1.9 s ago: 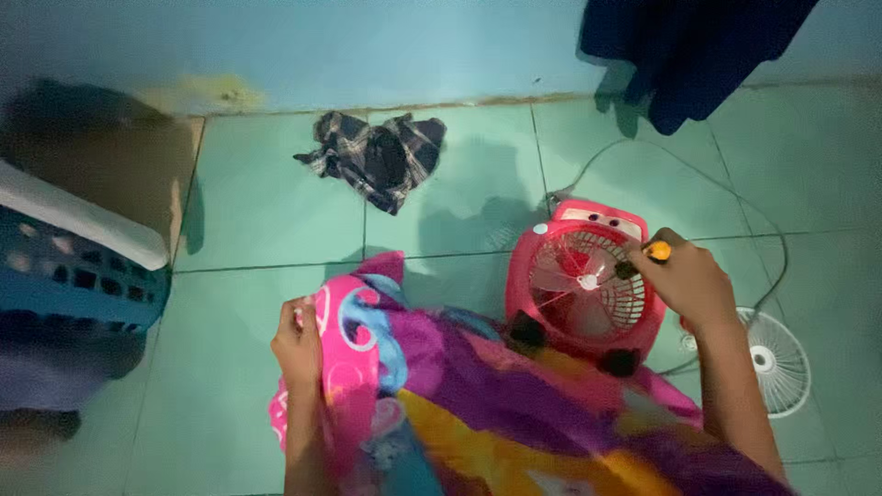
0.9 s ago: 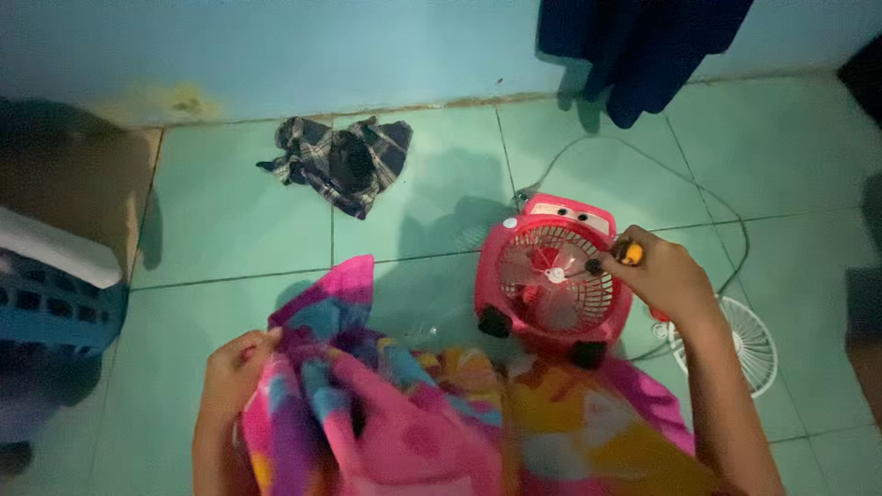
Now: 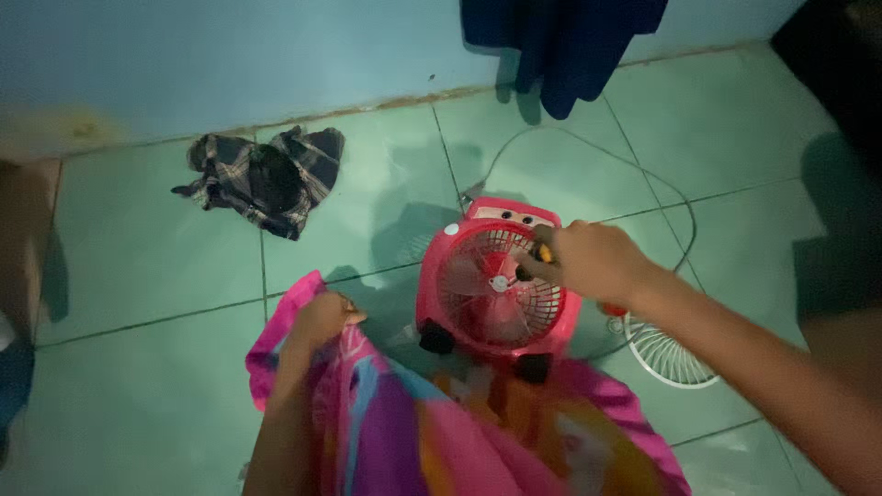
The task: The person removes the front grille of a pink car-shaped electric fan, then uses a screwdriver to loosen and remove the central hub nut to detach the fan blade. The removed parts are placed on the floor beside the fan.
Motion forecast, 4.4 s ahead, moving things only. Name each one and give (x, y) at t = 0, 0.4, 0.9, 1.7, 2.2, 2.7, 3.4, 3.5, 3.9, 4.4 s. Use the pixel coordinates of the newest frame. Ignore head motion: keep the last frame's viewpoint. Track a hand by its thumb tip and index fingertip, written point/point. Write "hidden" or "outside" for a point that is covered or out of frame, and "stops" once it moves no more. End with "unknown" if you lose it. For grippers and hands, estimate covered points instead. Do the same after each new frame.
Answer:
black and yellow screwdriver: (536, 262) (543, 253) (543, 243) (548, 249) (550, 245) (550, 250) (544, 244) (544, 248) stops
pink car-shaped fan: (498, 288) (498, 288) (498, 288) (498, 288) (498, 288) (498, 288) (502, 272) (505, 271) (501, 276) (497, 267)
left hand: (364, 318)/(345, 318) (369, 333)/(357, 334) (412, 238)/(402, 226) (486, 262)/(483, 246) (405, 375)/(403, 367) (385, 350)/(385, 343) (472, 275)/(467, 237) (479, 276)/(480, 240) (491, 281)/(502, 249) (486, 305)/(491, 266)
right hand: (519, 266)/(541, 247) (534, 255)/(561, 246) (529, 258)/(538, 227) (535, 250)/(559, 236) (538, 242)/(562, 239) (537, 243)/(558, 239) (534, 255)/(553, 222) (532, 268)/(548, 223) (518, 247)/(534, 221) (522, 260)/(542, 223)

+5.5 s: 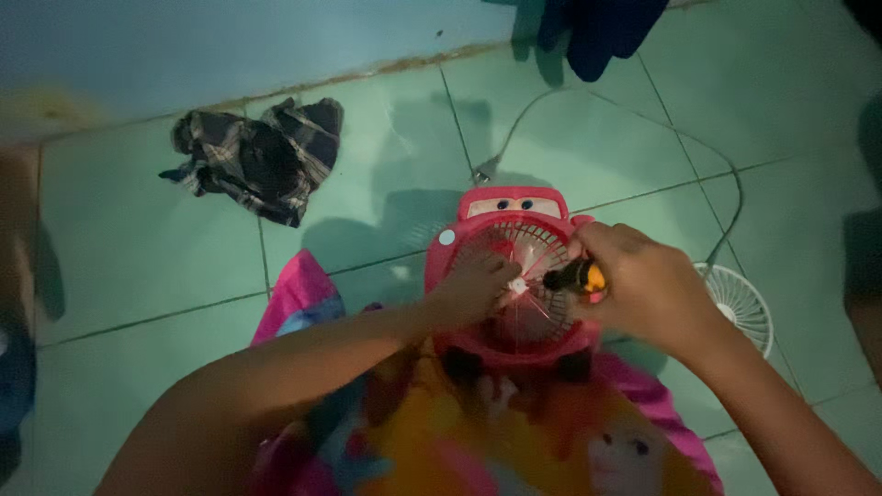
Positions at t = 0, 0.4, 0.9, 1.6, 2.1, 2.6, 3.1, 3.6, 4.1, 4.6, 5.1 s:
left hand: (511, 297)/(514, 276) (523, 304)/(516, 279) (520, 301)/(514, 281) (469, 266)/(469, 242) (325, 302)/(304, 284) (409, 326)/(412, 339) (414, 265)/(411, 252) (526, 303)/(526, 278) stops
right hand: (571, 302)/(579, 248) (562, 272)/(583, 233) (556, 282)/(577, 247) (555, 269)/(575, 245) (550, 269)/(572, 251) (550, 270)/(572, 247) (548, 272)/(576, 245) (567, 276)/(596, 252) (578, 287)/(599, 243) (571, 292)/(578, 250) (582, 261)/(597, 246)

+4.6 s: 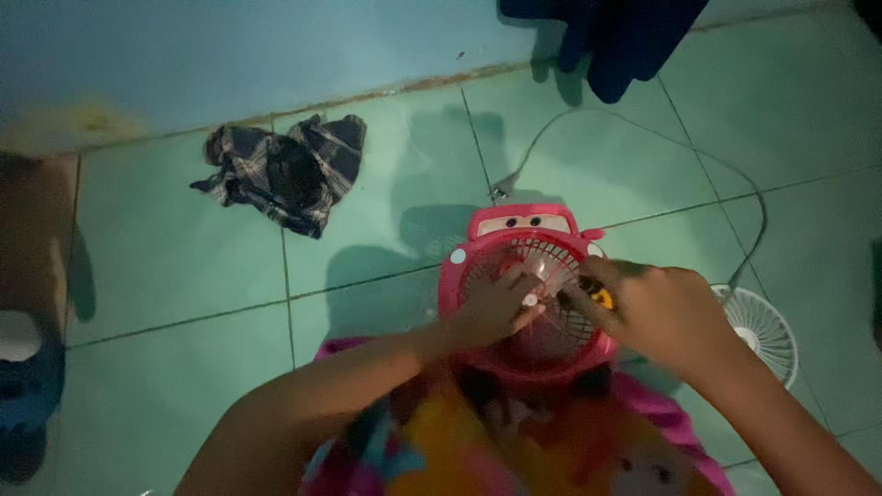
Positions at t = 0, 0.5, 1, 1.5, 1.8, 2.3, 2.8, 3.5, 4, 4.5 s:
left hand: (540, 311)/(537, 288) (537, 315)/(537, 294) (540, 310)/(534, 273) (536, 317)/(540, 292) (534, 320)/(537, 279) (528, 317)/(530, 275) (525, 317)/(539, 275) (522, 317)/(542, 261) (502, 305)/(501, 278) (509, 315)/(518, 287)
right hand: (580, 307)/(588, 265) (591, 276)/(607, 261) (598, 276)/(612, 254) (561, 287)/(579, 247) (560, 287)/(577, 250) (571, 285)/(588, 263) (576, 282)/(594, 263) (584, 278)/(595, 260) (584, 279)/(600, 266) (581, 280)/(595, 259)

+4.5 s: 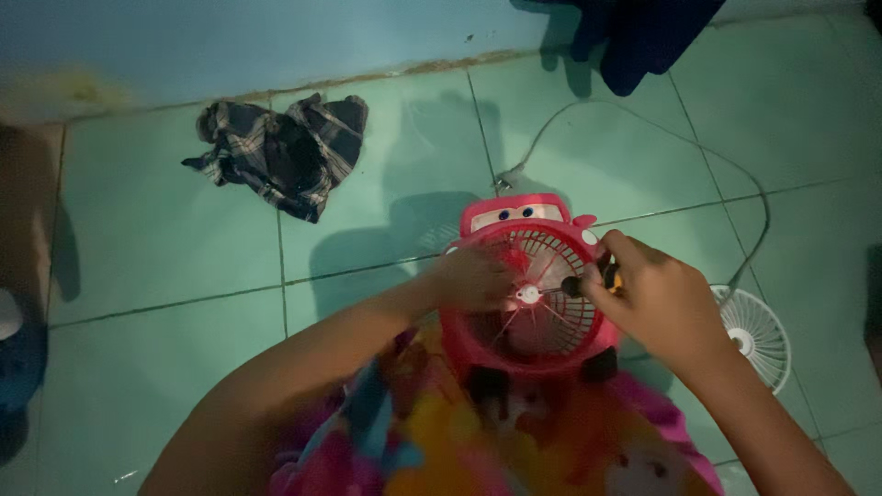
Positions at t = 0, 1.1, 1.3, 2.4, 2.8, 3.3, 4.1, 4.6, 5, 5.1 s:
black and yellow screwdriver: (591, 282) (582, 283) (583, 279) (574, 276) (596, 276) (591, 288) (579, 279) stops
left hand: (511, 310)/(520, 282) (502, 309)/(514, 285) (510, 307)/(510, 280) (500, 300)/(528, 263) (503, 304)/(504, 272) (502, 312)/(527, 289) (498, 317)/(507, 255) (497, 318)/(503, 269) (492, 306)/(501, 238) (490, 309)/(500, 241)
right hand: (588, 275)/(602, 254) (566, 299)/(581, 242) (564, 280)/(581, 230) (551, 279)/(566, 247) (587, 294)/(594, 229) (577, 285)/(589, 230) (585, 260)/(596, 242) (579, 259)/(595, 250) (579, 268)/(590, 229) (576, 277)/(586, 228)

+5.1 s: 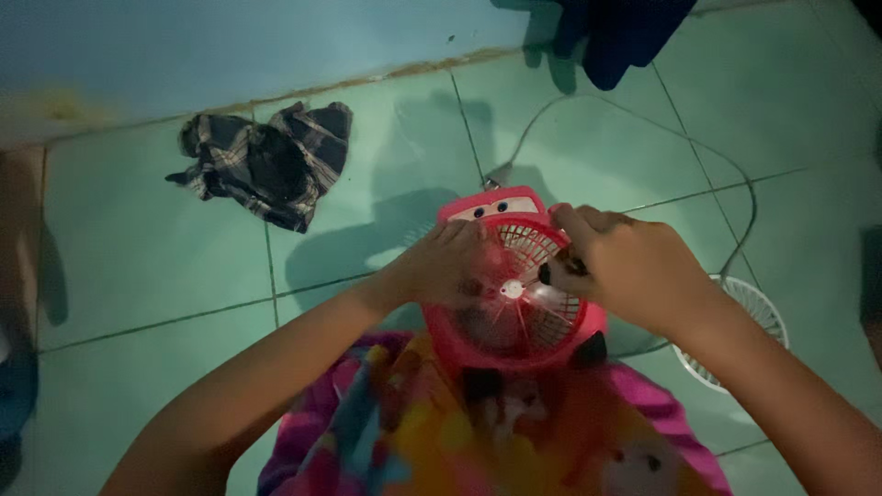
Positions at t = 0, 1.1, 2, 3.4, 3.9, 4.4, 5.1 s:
left hand: (478, 307)/(486, 238) (478, 297)/(479, 236) (487, 296)/(487, 233) (476, 296)/(478, 240) (494, 292)/(481, 255) (496, 302)/(495, 233) (498, 302)/(495, 234)
right hand: (556, 271)/(564, 221) (557, 269)/(561, 236) (555, 247)/(577, 222) (535, 263)/(550, 218) (544, 255)/(553, 216) (541, 251)/(559, 223) (549, 264)/(566, 220)

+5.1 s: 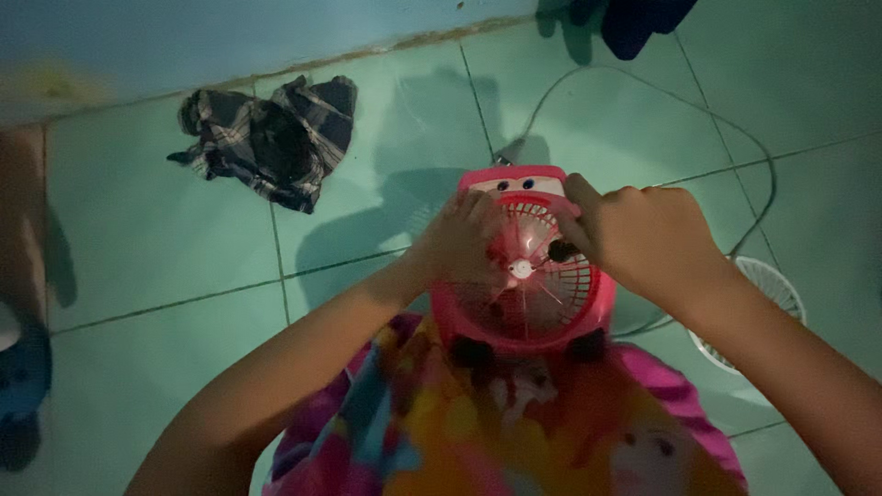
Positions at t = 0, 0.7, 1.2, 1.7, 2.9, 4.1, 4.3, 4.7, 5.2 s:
left hand: (506, 284)/(502, 214) (500, 282)/(500, 213) (506, 288)/(499, 213) (510, 287)/(513, 226) (505, 274)/(502, 218) (501, 273)/(498, 217) (504, 276)/(501, 222) (498, 277)/(498, 226) (497, 282)/(494, 235)
right hand: (559, 244)/(577, 198) (555, 228)/(574, 203) (546, 248)/(566, 193) (550, 264)/(558, 197) (555, 232)/(571, 205) (544, 247)/(571, 197) (548, 229)/(578, 204) (554, 250)/(575, 209) (570, 219)/(592, 210)

